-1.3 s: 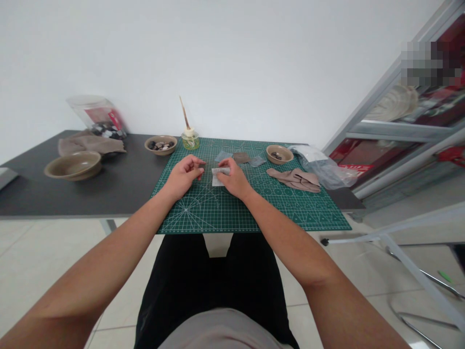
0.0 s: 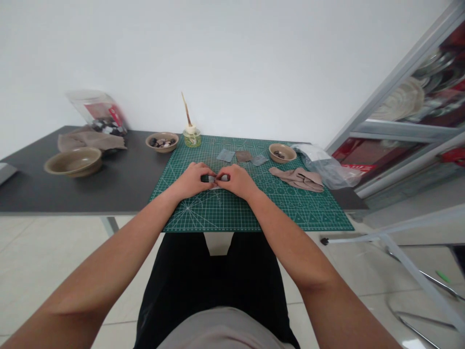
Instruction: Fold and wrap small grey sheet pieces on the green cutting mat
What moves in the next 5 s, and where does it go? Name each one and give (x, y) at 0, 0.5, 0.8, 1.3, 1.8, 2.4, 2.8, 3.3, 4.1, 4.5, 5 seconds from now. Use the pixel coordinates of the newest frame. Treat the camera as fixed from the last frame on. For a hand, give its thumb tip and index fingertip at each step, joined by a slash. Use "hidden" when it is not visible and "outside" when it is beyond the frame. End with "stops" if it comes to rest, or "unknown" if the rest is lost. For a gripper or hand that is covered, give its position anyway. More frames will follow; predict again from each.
small dark stone: (217, 178) (217, 179) (219, 178) (221, 178) (224, 170) (218, 178) stops
right hand: (216, 183)/(217, 183) (216, 186)/(220, 186) (220, 180)/(222, 183) (221, 179)/(223, 179) (221, 172)/(222, 168) (218, 182)/(218, 180) (219, 182)/(222, 183) (220, 184)/(222, 185) (217, 180)/(220, 183) (218, 182)/(221, 184) (218, 184)/(221, 186)

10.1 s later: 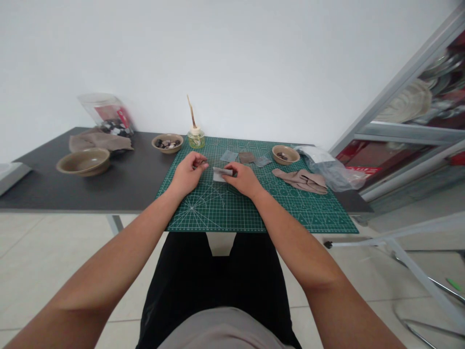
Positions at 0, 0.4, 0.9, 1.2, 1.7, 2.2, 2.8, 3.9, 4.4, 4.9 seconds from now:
small dark stone: (203, 163) (207, 165) stops
left hand: (206, 165)/(206, 162) (210, 170)/(209, 165) (208, 173)/(209, 170) (212, 173)/(208, 171) (213, 172)/(208, 170) (212, 174)/(209, 172) (212, 174)/(208, 170) (212, 175)/(207, 170) (212, 174)/(207, 170) (214, 171)/(206, 170)
right hand: (223, 176)/(223, 173) (224, 172)/(221, 172) (218, 177)/(208, 167) (220, 176)/(209, 166) (220, 177)/(212, 164) (219, 177)/(210, 165) (218, 178)/(209, 164) (220, 178)/(210, 163) stops

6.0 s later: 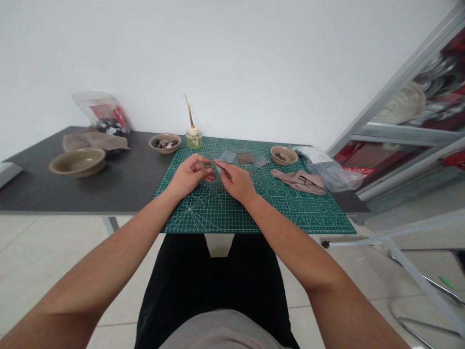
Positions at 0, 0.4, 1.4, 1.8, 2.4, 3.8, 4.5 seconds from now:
left hand: (213, 172)/(208, 165) (215, 174)/(208, 168) (217, 178)/(209, 176) (217, 179)/(209, 177) (216, 179)/(208, 177) (216, 178)/(210, 178) (216, 176)/(213, 169)
right hand: (222, 172)/(213, 161) (219, 171)/(214, 167) stops

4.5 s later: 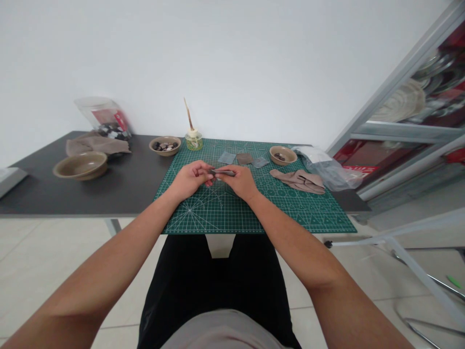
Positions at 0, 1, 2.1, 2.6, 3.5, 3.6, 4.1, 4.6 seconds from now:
small grey sandpaper sheet: (223, 174) (221, 175) (220, 176) (220, 176) (215, 175) stops
right hand: (216, 175)/(214, 172) (213, 177)/(215, 176) (212, 177)/(217, 181) (213, 177)/(218, 181) (216, 176)/(206, 166) stops

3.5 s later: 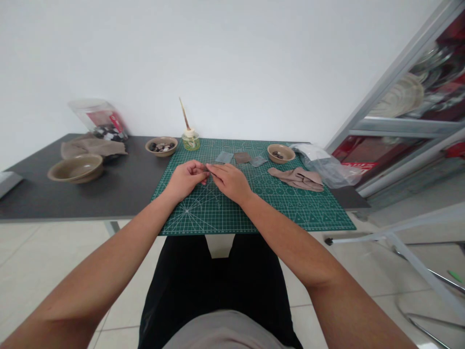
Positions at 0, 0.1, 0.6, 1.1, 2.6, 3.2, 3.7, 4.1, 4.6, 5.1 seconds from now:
small grey sandpaper sheet: (212, 174) (210, 175) (210, 174) (209, 174) (209, 175) (209, 174) (212, 174) (212, 174) (218, 170) (212, 186)
left hand: (210, 175)/(206, 172) (207, 175)/(205, 174) (207, 174)/(204, 173) (206, 174)/(204, 174) (205, 179)/(200, 176) (206, 177)/(202, 178) (209, 173)/(201, 175) (210, 174)/(202, 176) (207, 172)/(197, 170) (210, 175)/(207, 168)
right hand: (213, 175)/(203, 166) (212, 177)/(201, 167) (213, 177)/(202, 166) (213, 179)/(201, 168) (213, 179)/(200, 168) (213, 178)/(201, 165) (215, 177)/(204, 164) (215, 177)/(206, 164) (219, 171)/(220, 160) (211, 175)/(211, 173)

